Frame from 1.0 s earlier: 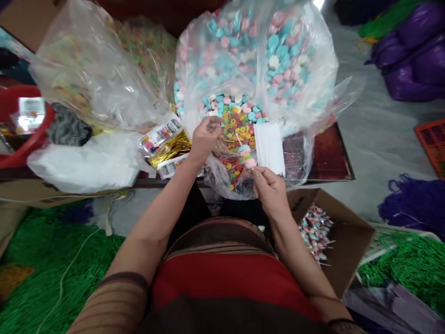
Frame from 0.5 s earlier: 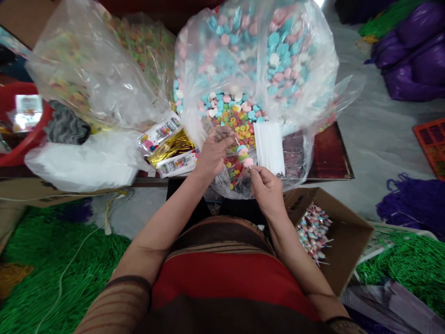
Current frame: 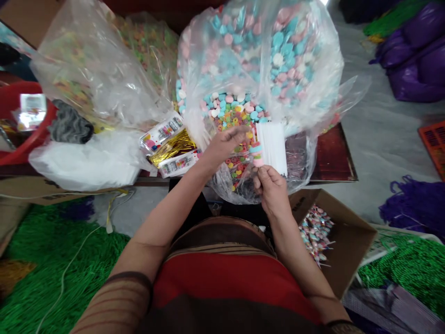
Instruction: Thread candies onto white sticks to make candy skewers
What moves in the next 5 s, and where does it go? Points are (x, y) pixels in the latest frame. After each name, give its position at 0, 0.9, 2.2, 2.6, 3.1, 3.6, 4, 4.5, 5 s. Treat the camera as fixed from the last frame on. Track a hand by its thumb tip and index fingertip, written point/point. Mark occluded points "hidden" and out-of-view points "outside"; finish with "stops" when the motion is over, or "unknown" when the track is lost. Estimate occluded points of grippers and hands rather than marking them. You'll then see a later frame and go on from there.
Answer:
candy skewer on white stick: (258, 161) (249, 161) (266, 160) (262, 159) (249, 132) (272, 139) (253, 136) (254, 137) (259, 139)
pale pink and white marshmallow: hidden hidden hidden (211, 110) (238, 133) (241, 142) (232, 138) (240, 148) (239, 147)
red-orange gummy ring: (249, 135) (237, 133) (266, 139) (261, 141) (249, 111) (272, 121) (249, 121) (256, 114) (263, 114)
left hand: (244, 132)/(248, 133) (236, 128)/(239, 129) (209, 115)/(211, 111) (209, 111)/(209, 110) (243, 133)/(235, 134) (238, 141)/(238, 139) (234, 135)/(227, 137) (241, 141)/(237, 144) (247, 148)/(241, 157)
right hand: (258, 165)/(253, 171) (250, 167)/(245, 172) (265, 164)/(258, 171) (262, 165)/(257, 172) (242, 134)/(241, 142) (267, 143)/(265, 153) (252, 144)/(249, 148) (243, 142)/(247, 153) (245, 142)/(248, 148)

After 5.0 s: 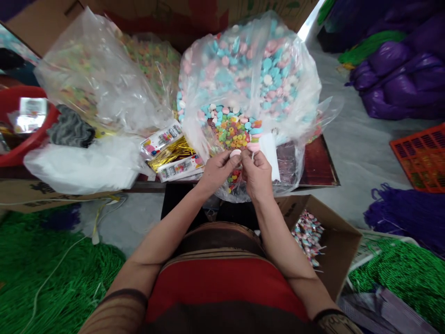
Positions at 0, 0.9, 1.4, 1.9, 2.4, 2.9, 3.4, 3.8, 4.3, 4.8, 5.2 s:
candy skewer on white stick: (254, 146) (236, 173) (236, 173) (236, 174) (233, 172) (262, 165) (314, 164) stops
white stick for candy skewer: hidden hidden hidden hidden hidden hidden hidden hidden hidden (276, 155) (241, 161)
pale pink and white marshmallow: (236, 153) (220, 142) (222, 146) (227, 149) (220, 150) (250, 139) (310, 147) (307, 145) (311, 146) stops
red-orange gummy ring: (257, 124) (228, 156) (228, 157) (229, 158) (224, 157) (253, 147) (311, 152) stops
left hand: (243, 154)/(238, 163) (224, 136)/(224, 142) (227, 144)/(226, 142) (228, 149)/(231, 145) (218, 139)/(221, 141) (218, 137)/(228, 136) (227, 148)/(225, 145) (226, 149)/(225, 147) (225, 152)/(223, 150) (228, 152)/(229, 149) (237, 152)/(237, 147)
right hand: (241, 149)/(244, 154) (235, 181)/(230, 186) (235, 180)/(230, 186) (234, 179)/(229, 187) (233, 177)/(233, 178) (264, 168)/(255, 175) (317, 173)/(312, 170) (312, 165)/(314, 158) (277, 152)/(274, 155) (277, 156)/(268, 158) (244, 173)/(241, 182)

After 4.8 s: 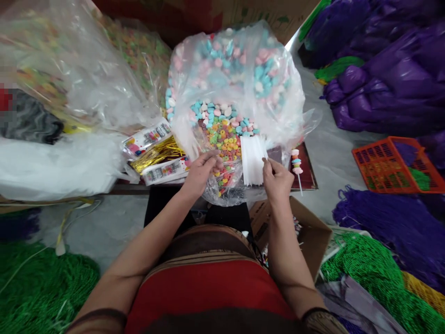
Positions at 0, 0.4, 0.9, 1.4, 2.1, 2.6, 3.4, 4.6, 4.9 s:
white stick for candy skewer: (265, 160) (233, 165) (229, 173) (246, 172) (232, 186) (256, 181) (256, 183) (247, 161) (246, 163)
left hand: (219, 155)/(220, 152) (229, 157)/(229, 151) (222, 150)/(215, 155) (237, 170)/(237, 168) (237, 162)/(232, 163) (224, 130)/(228, 131) (231, 122)/(225, 122) (227, 155)/(221, 155) (227, 163)/(229, 167)
right hand: (265, 161)/(256, 162) (235, 178)/(232, 186) (240, 181)/(231, 174) (244, 171)/(235, 180) (231, 181)/(222, 183) (252, 176)/(244, 172) (256, 179)/(246, 176) (231, 160)/(231, 162) (231, 163)/(233, 166)

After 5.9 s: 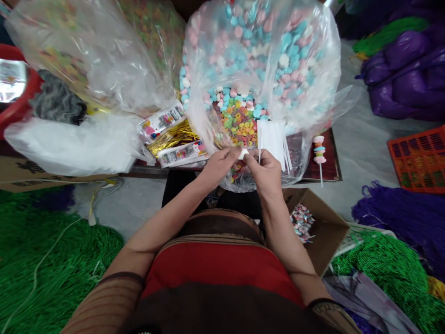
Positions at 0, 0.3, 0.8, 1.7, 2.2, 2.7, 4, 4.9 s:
white stick for candy skewer: (259, 152) (257, 149) (246, 167) (254, 166) (270, 156) (265, 158) (255, 149) (242, 165)
pink and white marshmallow: (244, 153) (233, 147) (236, 144) (253, 164) (269, 152) (265, 155) (254, 146) (241, 162)
left hand: (245, 147)/(248, 153) (238, 147)/(239, 143) (241, 139)/(244, 140) (248, 167)/(258, 158) (230, 154)/(231, 156) (228, 156)/(230, 159) (234, 144)/(227, 149) (234, 151)/(232, 152)
right hand: (242, 153)/(245, 157) (252, 153)/(249, 148) (245, 172)/(234, 169) (249, 164)/(250, 180) (268, 160)/(260, 163) (264, 164)/(255, 166) (250, 156)/(246, 159) (243, 170)/(233, 173)

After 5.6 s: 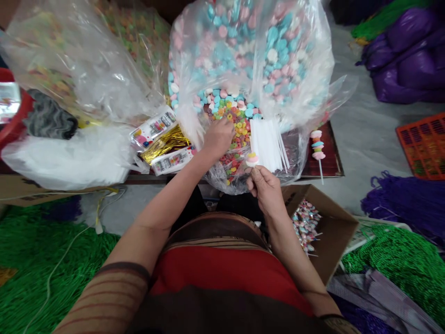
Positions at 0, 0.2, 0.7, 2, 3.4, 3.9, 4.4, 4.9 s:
white stick for candy skewer: (252, 163) (248, 164) (241, 164) (263, 157) (272, 132) (256, 138) (241, 168) (241, 169)
pink and white marshmallow: (252, 161) (247, 163) (240, 163) (263, 156) (272, 130) (256, 136) (241, 168) (241, 168)
blue marshmallow: hidden hidden hidden hidden (240, 145) (238, 147) (229, 139) (229, 142)
yellow gummy ring: (252, 156) (246, 157) (239, 158) (263, 152) (273, 123) (256, 130) (238, 163) (237, 163)
orange gummy ring: hidden hidden (232, 139) (262, 148) (274, 118) (256, 127) (236, 159) (235, 159)
left hand: (241, 131)/(232, 134) (237, 127)/(228, 132) (238, 136)/(233, 136) (260, 137)/(261, 142) (243, 144)/(238, 144) (245, 147)/(236, 146) (230, 137)/(224, 137) (230, 143)/(227, 140)
right hand: (251, 166)/(245, 174) (247, 167)/(240, 175) (239, 168)/(234, 175) (263, 159)/(255, 167) (255, 138)/(257, 148) (245, 144)/(245, 152) (238, 176)/(231, 182) (237, 175)/(229, 181)

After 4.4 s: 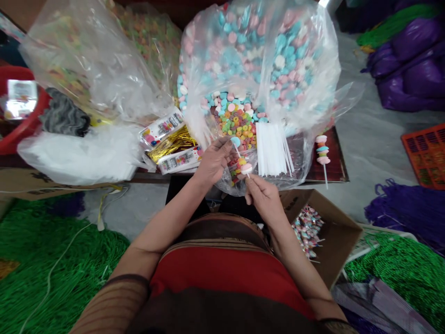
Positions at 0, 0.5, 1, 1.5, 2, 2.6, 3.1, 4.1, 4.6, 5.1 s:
white stick for candy skewer: (247, 170) (246, 170) (246, 167) (271, 164) (271, 161) (274, 163) (273, 165) (285, 164) (278, 165) (254, 157)
pink and white marshmallow: (247, 169) (246, 170) (246, 168) (271, 165) (271, 162) (274, 164) (273, 165) (285, 164) (278, 165) (254, 157)
blue marshmallow: (236, 141) (235, 144) (249, 157) (272, 150) (272, 149) (276, 150) (274, 150) (289, 149) (281, 150) (250, 144)
yellow gummy ring: (243, 164) (243, 164) (246, 164) (271, 160) (271, 158) (275, 160) (273, 160) (286, 159) (279, 159) (252, 153)
orange gummy ring: (242, 161) (242, 160) (246, 161) (272, 157) (271, 155) (275, 157) (274, 157) (287, 155) (280, 155) (252, 150)
left hand: (236, 138)/(231, 138) (237, 144)/(233, 141) (244, 152)/(246, 152) (226, 108)/(232, 106) (221, 102)/(225, 101) (232, 114)/(233, 115) (234, 120)/(232, 118) (240, 156)/(241, 157) (234, 158)/(236, 160) (226, 178)/(221, 186)
right hand: (243, 177)/(236, 183) (243, 176)/(234, 182) (244, 169)/(239, 179) (267, 167)/(256, 175) (268, 166)/(256, 175) (271, 167)/(260, 174) (269, 168)/(258, 176) (280, 166)/(269, 172) (273, 167)/(264, 173) (247, 164)/(246, 166)

